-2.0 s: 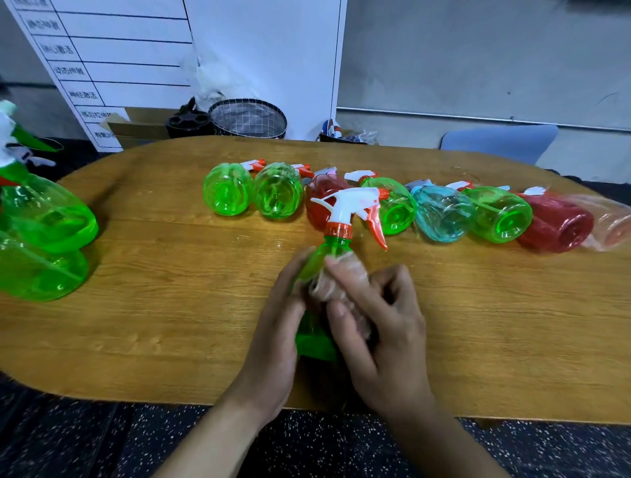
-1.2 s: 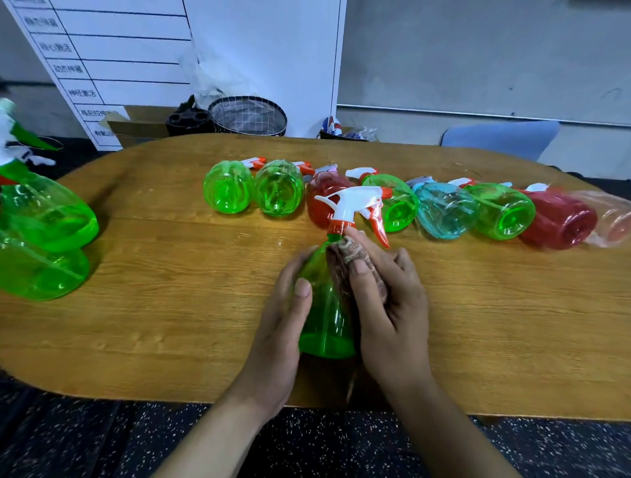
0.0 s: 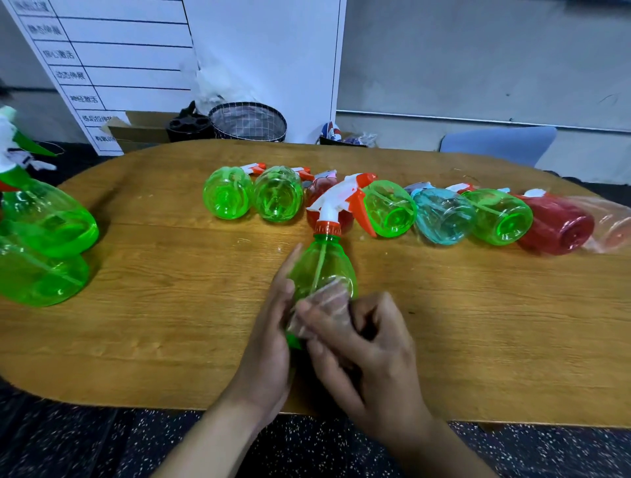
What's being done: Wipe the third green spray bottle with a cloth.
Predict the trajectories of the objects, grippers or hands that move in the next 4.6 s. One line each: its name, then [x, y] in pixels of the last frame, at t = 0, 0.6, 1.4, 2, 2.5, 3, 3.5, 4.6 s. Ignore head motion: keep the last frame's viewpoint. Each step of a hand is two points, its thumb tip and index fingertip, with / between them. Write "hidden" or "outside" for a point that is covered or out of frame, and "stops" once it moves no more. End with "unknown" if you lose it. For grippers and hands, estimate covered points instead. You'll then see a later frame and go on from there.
green spray bottle: [321, 276] [319, 276] [329, 277] [340, 285] [316, 276] [324, 292] [336, 296] [332, 286]
brown patterned cloth: [325, 306] [329, 300] [325, 313] [381, 291] [336, 291] [356, 266] [363, 269] [364, 303]
left hand: [299, 282]/[314, 246] [301, 282]/[315, 247] [308, 282]/[318, 250] [335, 308]/[323, 249] [299, 282]/[309, 245] [319, 289]/[319, 249] [322, 287]/[326, 250] [316, 277]/[316, 246]
right hand: [322, 334]/[312, 295] [323, 324]/[312, 288] [318, 336]/[307, 302] [401, 253]/[385, 227] [329, 315]/[319, 281] [355, 277]/[345, 247] [380, 263]/[368, 238] [385, 275]/[372, 262]

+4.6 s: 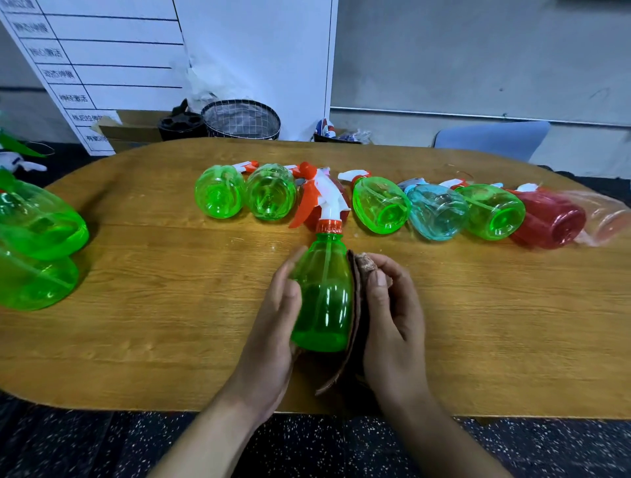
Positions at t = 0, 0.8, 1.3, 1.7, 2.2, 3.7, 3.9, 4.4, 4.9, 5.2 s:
green spray bottle: [324, 284] [315, 277] [310, 282] [307, 289] [337, 314] [355, 328] [365, 322] [357, 317] stops
brown patterned cloth: [357, 301] [318, 309] [332, 287] [336, 306] [391, 261] [357, 256] [419, 237] [395, 254] [402, 255] [408, 254]
left hand: [308, 275]/[309, 244] [293, 281]/[304, 241] [299, 283]/[310, 246] [329, 310]/[306, 250] [357, 361]/[324, 278] [374, 372]/[354, 288] [369, 383]/[357, 294] [370, 375]/[353, 284] [368, 366]/[347, 282] [369, 369]/[351, 283]
right hand: [378, 272]/[365, 259] [313, 338]/[301, 305] [328, 313]/[321, 277] [336, 330]/[339, 279] [388, 265]/[392, 231] [352, 267]/[348, 242] [414, 232]/[417, 207] [385, 259]/[383, 236] [396, 254]/[391, 240] [402, 250]/[399, 235]

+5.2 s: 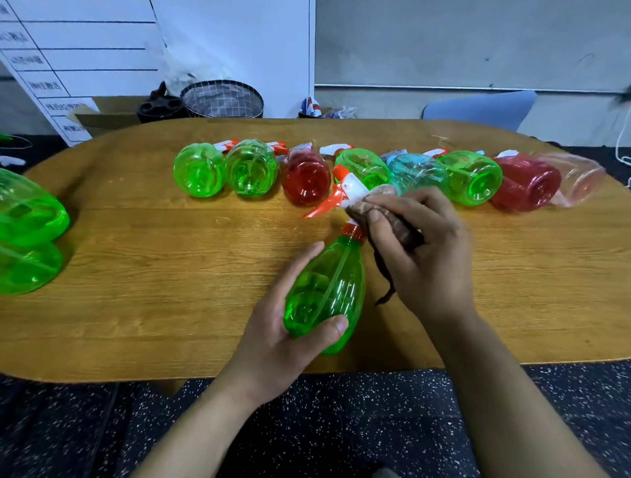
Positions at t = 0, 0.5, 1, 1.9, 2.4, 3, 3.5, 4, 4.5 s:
green spray bottle: [333, 277] [338, 283] [338, 279] [304, 254] [299, 255] [299, 253] [298, 255] [313, 263] [326, 271]
brown patterned cloth: [383, 217] [373, 208] [410, 216] [368, 250] [347, 253] [347, 251] [347, 252] [410, 219] [371, 217]
left hand: [347, 326]/[328, 248] [351, 337]/[336, 253] [349, 336]/[336, 252] [314, 290]/[285, 227] [289, 273]/[281, 231] [298, 275]/[287, 229] [293, 279]/[282, 226] [322, 289]/[298, 229] [339, 300]/[317, 239]
right hand: [377, 213]/[373, 199] [383, 180]/[370, 169] [412, 184]/[401, 181] [367, 225]/[359, 223] [344, 242]/[336, 236] [343, 241]/[336, 234] [342, 241]/[335, 234] [419, 196]/[423, 180] [363, 217]/[363, 196]

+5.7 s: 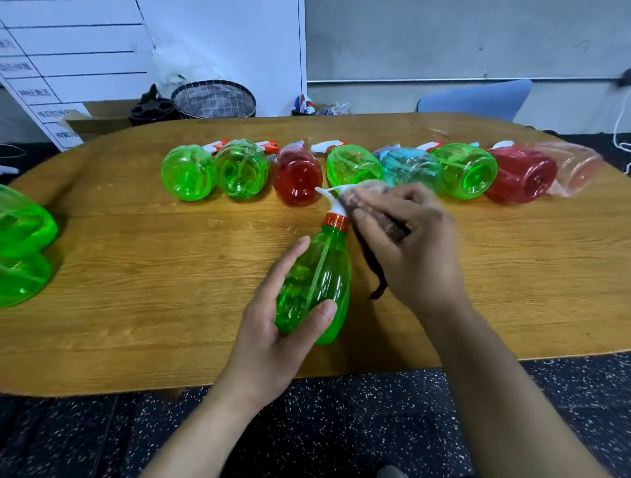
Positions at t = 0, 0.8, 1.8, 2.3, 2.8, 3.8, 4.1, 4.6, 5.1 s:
green spray bottle: [319, 271] [311, 266] [319, 268] [319, 268] [283, 243] [253, 236] [247, 235] [216, 216] [236, 219]
brown patterned cloth: [371, 212] [368, 228] [409, 213] [407, 215] [378, 216] [323, 226] [292, 216] [255, 250] [240, 238]
left hand: [339, 304]/[309, 242] [327, 299]/[300, 236] [331, 307]/[307, 240] [330, 308]/[307, 238] [291, 263]/[263, 213] [288, 277]/[232, 185] [283, 275]/[236, 184] [246, 250]/[185, 175] [251, 263]/[218, 186]
right hand: [359, 213]/[361, 189] [358, 234]/[354, 212] [406, 197]/[407, 178] [402, 199]/[405, 179] [377, 206]/[375, 185] [323, 214]/[315, 190] [293, 229]/[288, 200] [256, 266]/[249, 244] [243, 258]/[236, 234]

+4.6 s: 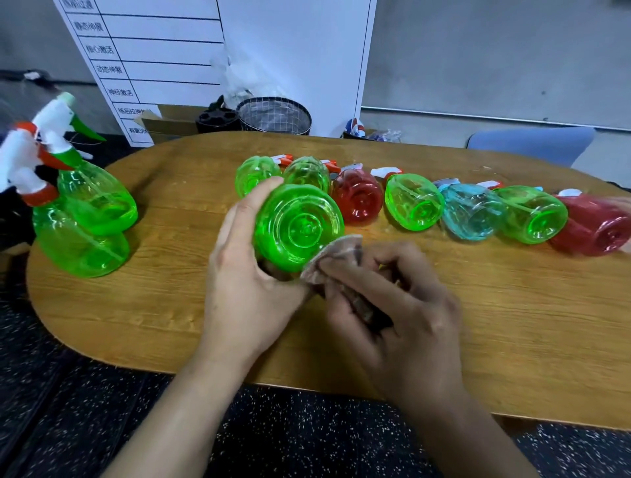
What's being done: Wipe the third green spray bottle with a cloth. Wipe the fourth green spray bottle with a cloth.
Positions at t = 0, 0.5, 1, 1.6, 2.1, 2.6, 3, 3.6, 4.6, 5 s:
green spray bottle: [299, 227] [316, 232] [317, 238] [323, 240] [328, 230] [278, 247] [213, 235] [173, 195] stops
green spray bottle: [256, 174] [256, 174] [256, 174] [256, 174] [256, 174] [256, 174] [256, 174] [256, 174] [263, 177] [245, 153]
brown patterned cloth: [338, 264] [328, 251] [347, 244] [348, 254] [383, 276] [329, 275] [262, 280] [267, 268] [346, 241] [330, 249]
left hand: [320, 262]/[279, 186] [322, 274]/[306, 200] [345, 282]/[319, 200] [352, 291]/[319, 201] [370, 293]/[332, 203] [308, 299]/[253, 211] [235, 272]/[189, 209] [202, 225]/[139, 189] [280, 205]/[261, 152] [261, 185]/[221, 132]
right hand: [338, 279]/[332, 257] [329, 270]/[324, 247] [347, 264]/[345, 242] [354, 272]/[350, 252] [381, 248]/[375, 230] [326, 257]/[319, 247] [256, 256]/[250, 246] [265, 244]/[260, 230] [349, 221]/[348, 207] [335, 225]/[333, 209]

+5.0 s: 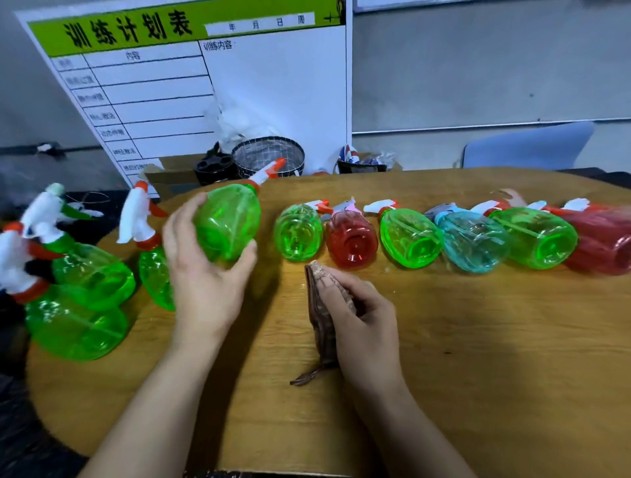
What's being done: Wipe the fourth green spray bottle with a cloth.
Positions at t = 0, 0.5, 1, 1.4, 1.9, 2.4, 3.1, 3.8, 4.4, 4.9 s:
green spray bottle: [229, 219] [337, 314] [341, 348] [347, 368] [335, 355] [345, 374] [349, 372] [334, 356] [350, 359] [344, 359]
brown patterned cloth: [323, 310] [380, 343] [389, 344] [363, 315] [328, 409] [363, 340] [377, 327] [370, 360] [368, 320] [381, 340]
left hand: [248, 247]/[202, 203] [371, 367]/[309, 323] [361, 385]/[326, 317] [330, 403]/[334, 325] [284, 381]/[328, 312] [297, 391]/[339, 319] [304, 388]/[343, 318] [309, 364]/[325, 305] [342, 371]/[338, 313] [335, 370]/[335, 313]
right hand: [326, 283]/[321, 267] [384, 310]/[372, 304] [398, 321]/[384, 296] [365, 326]/[346, 302] [329, 439]/[315, 434] [365, 365]/[349, 328] [376, 343]/[362, 312] [381, 381]/[360, 357] [384, 331]/[362, 299] [397, 358]/[373, 331]

